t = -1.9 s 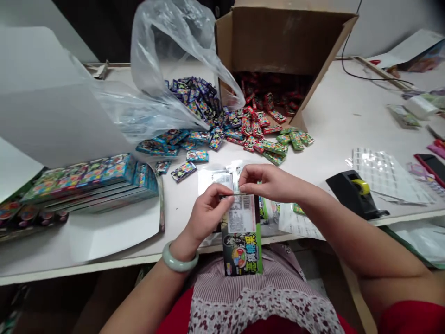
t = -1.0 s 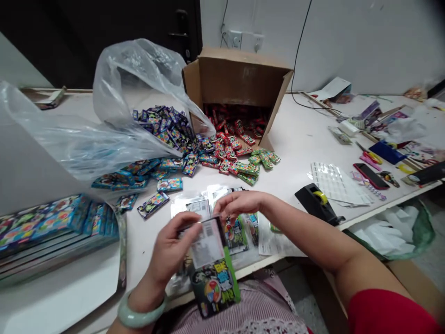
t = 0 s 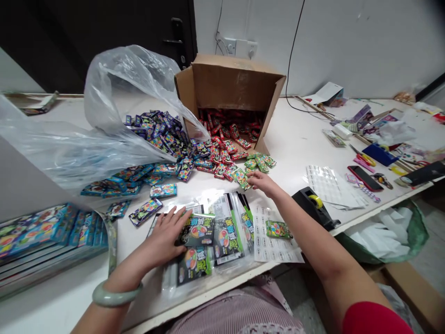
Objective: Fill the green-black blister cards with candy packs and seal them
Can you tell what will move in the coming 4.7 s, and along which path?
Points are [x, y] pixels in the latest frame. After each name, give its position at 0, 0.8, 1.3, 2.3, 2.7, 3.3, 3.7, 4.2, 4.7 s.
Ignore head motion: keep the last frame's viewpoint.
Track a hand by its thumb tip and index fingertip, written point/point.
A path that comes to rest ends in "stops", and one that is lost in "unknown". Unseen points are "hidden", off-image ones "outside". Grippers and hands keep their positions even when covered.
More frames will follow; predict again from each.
green-black candy card box: [188, 230] [191, 232] [191, 231] [182, 231] [186, 234] [193, 243] [184, 241] [193, 241] [179, 237]
green candy pack: [241, 178] [216, 222] hidden hidden hidden hidden hidden hidden hidden
red candy pack: hidden [227, 177] [227, 177] [227, 199] [222, 204] [219, 237] [214, 216] [218, 232] hidden
left hand: [181, 243]/[192, 213] [188, 253]/[177, 216] [187, 252]/[177, 216] [184, 250]/[170, 218] [186, 255]/[176, 221] [190, 268]/[182, 227] [182, 265]/[174, 226] [192, 268]/[182, 226] [178, 257]/[167, 222]
right hand: [247, 181]/[245, 178] [226, 218]/[219, 204] [214, 221]/[210, 218] [236, 201]/[238, 200] [225, 215]/[221, 191] [231, 242]/[207, 224] [226, 230]/[209, 209] [222, 249]/[202, 218] [209, 178]/[206, 177]

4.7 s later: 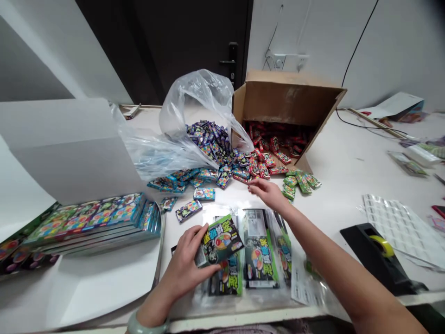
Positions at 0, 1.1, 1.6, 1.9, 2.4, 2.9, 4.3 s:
green-black candy card box: [219, 241] [211, 239] [221, 243] [226, 253] [230, 252] [219, 244] [225, 251]
purple candy pack: hidden [239, 190] [250, 230] [255, 245] hidden hidden hidden
blue candy pack: hidden hidden [244, 204] [244, 204] [244, 204] [242, 202] [255, 244]
left hand: [215, 261]/[211, 224] [209, 259]/[200, 223] [222, 266]/[211, 229] [224, 278]/[216, 235] [227, 278]/[219, 236] [220, 269]/[210, 230] [224, 276]/[215, 233]
right hand: [250, 188]/[246, 186] [243, 188]/[237, 182] [254, 229]/[251, 211] [257, 241]/[252, 225] [252, 241]/[249, 225] [251, 208]/[245, 201] [261, 241]/[258, 221]

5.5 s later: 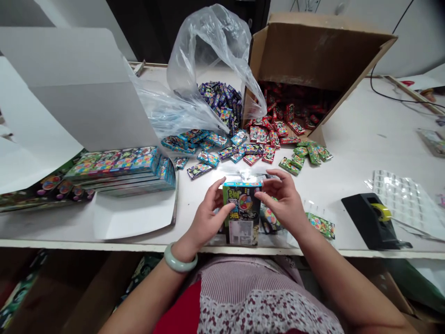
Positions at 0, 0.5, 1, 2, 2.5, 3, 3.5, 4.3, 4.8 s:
green-black candy card box: [242, 214] [240, 238] [237, 240] [233, 243] [245, 239] [246, 233] [255, 237] [232, 244] [77, 168]
left hand: [231, 206]/[224, 180] [231, 219]/[230, 195] [230, 209]/[232, 207] [227, 210]/[228, 215] [230, 212]/[231, 204] [233, 202]/[233, 200] [242, 207]/[239, 204] [236, 212]/[232, 206] [69, 198]/[47, 176]
right hand: [256, 197]/[264, 177] [258, 204]/[254, 202] [249, 211]/[252, 211] [249, 216]/[246, 216] [252, 212]/[248, 213] [331, 206]/[327, 206] [317, 203]/[314, 206] [237, 206]/[241, 204] [267, 190]/[264, 187]

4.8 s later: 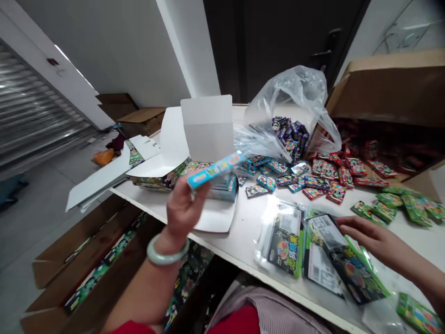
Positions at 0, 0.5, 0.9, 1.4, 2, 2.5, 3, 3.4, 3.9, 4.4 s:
green-black candy card box: [216, 170] [206, 166] stops
green-black candy card box: [344, 260] [336, 244] [326, 238] [312, 225] [301, 216] [308, 211] [295, 229] [304, 254] [308, 270] [308, 278]
left hand: [209, 186]/[206, 171] [238, 186]/[234, 169] [314, 219]/[309, 213] [302, 222]/[308, 221] [293, 212]/[297, 203] [303, 222]/[298, 212] [291, 215]/[290, 211] [301, 221]/[298, 213] [300, 235]/[297, 214] [300, 222]/[300, 211]
right hand: [341, 229]/[335, 225] [346, 250]/[354, 238] [347, 239]/[350, 248] [323, 224]/[326, 224] [324, 208]/[319, 197] [317, 219]/[317, 218] [300, 245]/[300, 240] [328, 250]/[327, 235] [333, 250]/[332, 228] [335, 237]/[332, 222]

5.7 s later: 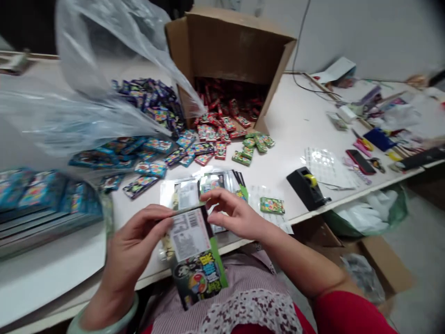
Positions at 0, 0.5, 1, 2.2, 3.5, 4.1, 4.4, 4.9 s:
green-black candy card box: [195, 255] [200, 247] [203, 256] hidden [188, 202] [188, 216] [190, 213] [184, 208]
green candy pack: hidden hidden hidden [252, 142] [238, 164] [214, 205] [213, 204] hidden
left hand: [171, 220]/[170, 218] [179, 209]/[177, 207] [193, 215]/[190, 212] unknown
right hand: [212, 212]/[205, 197] [273, 191]/[273, 192] [209, 209]/[216, 210] [245, 152]/[243, 150] [241, 178]/[236, 157] [225, 212]/[207, 198] [222, 217]/[207, 199] [216, 174]/[210, 173]

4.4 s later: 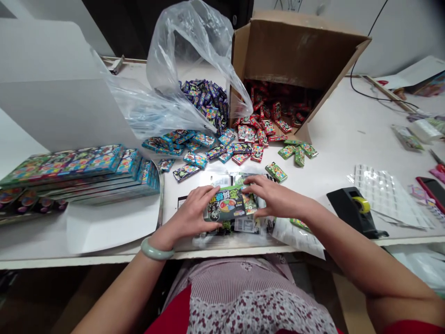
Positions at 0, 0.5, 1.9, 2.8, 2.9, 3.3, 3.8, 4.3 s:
green-black candy card box: [225, 204] [221, 199] [212, 191] [218, 201] [219, 198] [216, 197] [207, 195] [219, 195]
red candy pack: [257, 153] [257, 153] [256, 154] [245, 196] [244, 191] hidden hidden hidden
purple candy pack: [241, 148] [241, 148] [241, 148] [241, 148] [241, 148] [241, 148] [242, 145] [248, 178]
left hand: [219, 223]/[223, 189] [216, 216]/[214, 185] [211, 206]/[204, 177] [216, 222]/[215, 184] [217, 221]/[215, 183] [213, 215]/[208, 182] [206, 211]/[200, 181] [218, 215]/[210, 180]
right hand: [255, 216]/[243, 195] [254, 173]/[248, 171] [254, 162]/[256, 149] [251, 208]/[234, 190] [248, 208]/[232, 186] [233, 181]/[225, 176] [241, 149]/[240, 144] [249, 179]/[251, 164]

